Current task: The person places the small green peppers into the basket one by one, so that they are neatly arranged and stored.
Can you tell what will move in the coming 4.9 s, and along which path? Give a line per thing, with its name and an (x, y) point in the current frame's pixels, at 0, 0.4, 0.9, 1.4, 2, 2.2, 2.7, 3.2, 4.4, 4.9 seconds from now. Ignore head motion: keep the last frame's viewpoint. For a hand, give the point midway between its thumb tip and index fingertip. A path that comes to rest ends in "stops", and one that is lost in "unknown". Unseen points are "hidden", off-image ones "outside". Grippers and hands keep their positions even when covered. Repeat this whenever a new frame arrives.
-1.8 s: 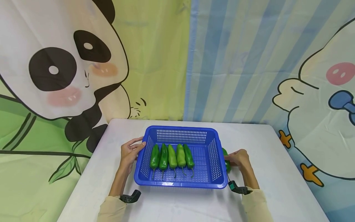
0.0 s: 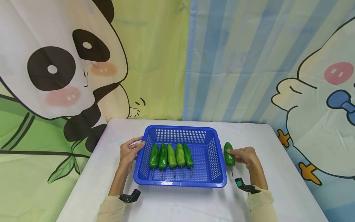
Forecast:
small green pepper: (229, 155) (230, 154) (230, 152) (231, 151) (231, 148) (231, 148) (230, 146) (228, 145) (214, 144) (207, 145)
right hand: (230, 153) (231, 151) (231, 149) (232, 148) (232, 145) (232, 145) (231, 143) (229, 142) (213, 141) (206, 143)

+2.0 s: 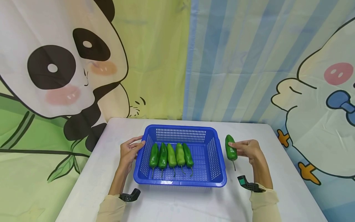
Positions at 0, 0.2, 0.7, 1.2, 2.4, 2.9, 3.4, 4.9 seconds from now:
small green pepper: (231, 148) (231, 148) (230, 146) (228, 145) (214, 144) (207, 144) (201, 148) (195, 153)
right hand: (232, 145) (232, 145) (231, 143) (229, 141) (213, 141) (206, 142) (200, 146) (196, 147)

